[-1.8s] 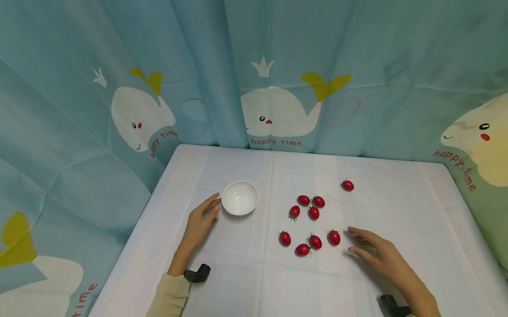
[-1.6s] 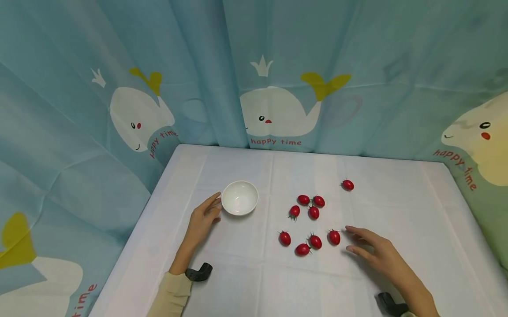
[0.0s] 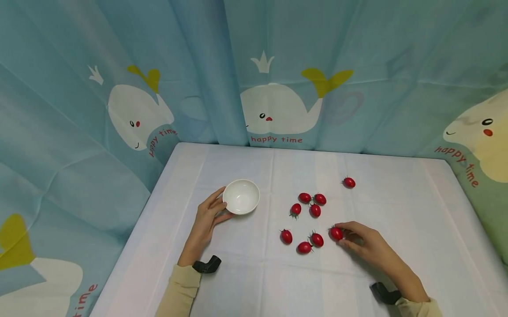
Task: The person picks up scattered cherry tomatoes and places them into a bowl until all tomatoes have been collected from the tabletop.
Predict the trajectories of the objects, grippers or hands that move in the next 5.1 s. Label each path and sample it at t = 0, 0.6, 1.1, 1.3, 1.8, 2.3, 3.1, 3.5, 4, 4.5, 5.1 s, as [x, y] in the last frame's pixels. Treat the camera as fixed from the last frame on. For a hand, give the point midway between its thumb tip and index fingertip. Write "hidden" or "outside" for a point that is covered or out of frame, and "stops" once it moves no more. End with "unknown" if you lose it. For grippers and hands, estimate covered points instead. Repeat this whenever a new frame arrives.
red cherry tomato: [337, 233] [336, 228] [329, 213] [322, 207] [294, 200] [276, 193] [248, 189] [239, 194] [234, 203] stops
right hand: [336, 237] [337, 231] [331, 216] [324, 211] [296, 202] [278, 193] [249, 190] [239, 196] [236, 199] [237, 199] [245, 201]

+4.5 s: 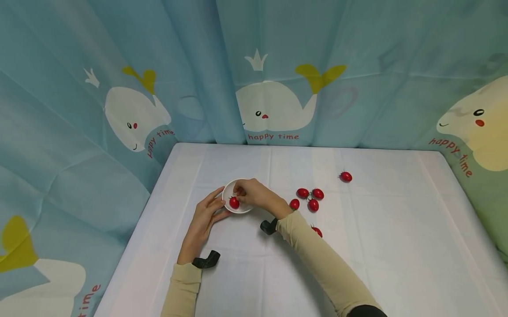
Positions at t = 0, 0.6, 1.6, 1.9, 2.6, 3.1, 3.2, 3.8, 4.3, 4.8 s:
right hand: [235, 197] [244, 199] [279, 192] [289, 189] [316, 173] [338, 168] [343, 168] [352, 172] [351, 177] [349, 177]

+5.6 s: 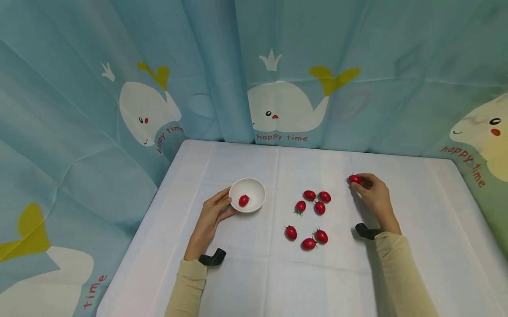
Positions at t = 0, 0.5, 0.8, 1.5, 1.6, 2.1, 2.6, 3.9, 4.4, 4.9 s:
red cherry tomato: [354, 180] [357, 178] [354, 177] [342, 177] [340, 177] [328, 178] [311, 180] [264, 188] [253, 192] [249, 197]
right hand: [356, 180] [357, 179] [355, 179] [343, 178] [341, 178] [328, 179] [311, 181] [263, 189] [251, 193] [246, 201]

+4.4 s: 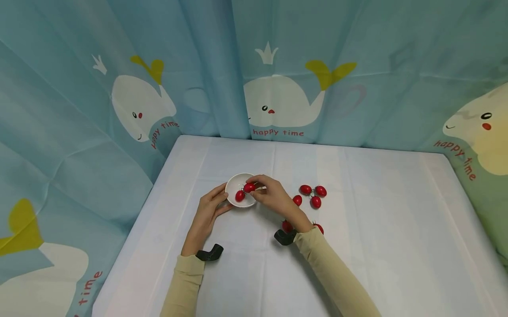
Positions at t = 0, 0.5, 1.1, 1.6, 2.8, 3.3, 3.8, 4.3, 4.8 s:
red cherry tomato: [249, 188] [246, 193] [240, 198] stops
right hand: [248, 189] [242, 197] [240, 198] [241, 198] [253, 196] [270, 194] [296, 187] [321, 184] [323, 189]

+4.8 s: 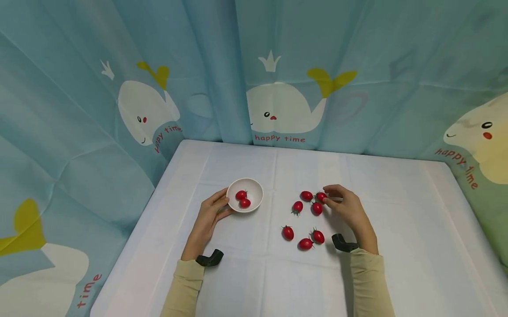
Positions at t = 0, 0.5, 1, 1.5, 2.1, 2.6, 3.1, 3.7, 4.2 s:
red cherry tomato: [321, 197] [321, 197] [322, 196] [323, 193] [319, 189] [307, 189] [295, 187] [281, 187] [268, 189]
right hand: [324, 195] [322, 197] [322, 196] [324, 193] [319, 190] [306, 189] [294, 188] [281, 188] [268, 190]

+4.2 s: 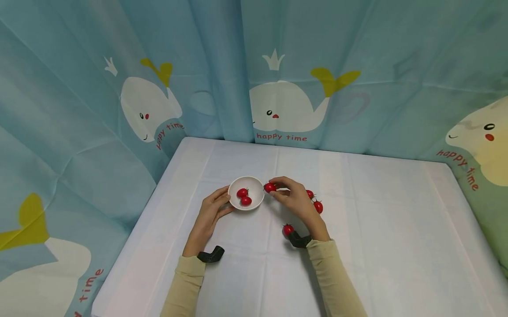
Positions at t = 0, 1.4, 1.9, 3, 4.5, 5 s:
red cherry tomato: [270, 188] [249, 191] [246, 192] [245, 193] [250, 192] [250, 192]
right hand: [269, 189] [249, 191] [247, 191] [248, 193] [262, 186] [284, 187]

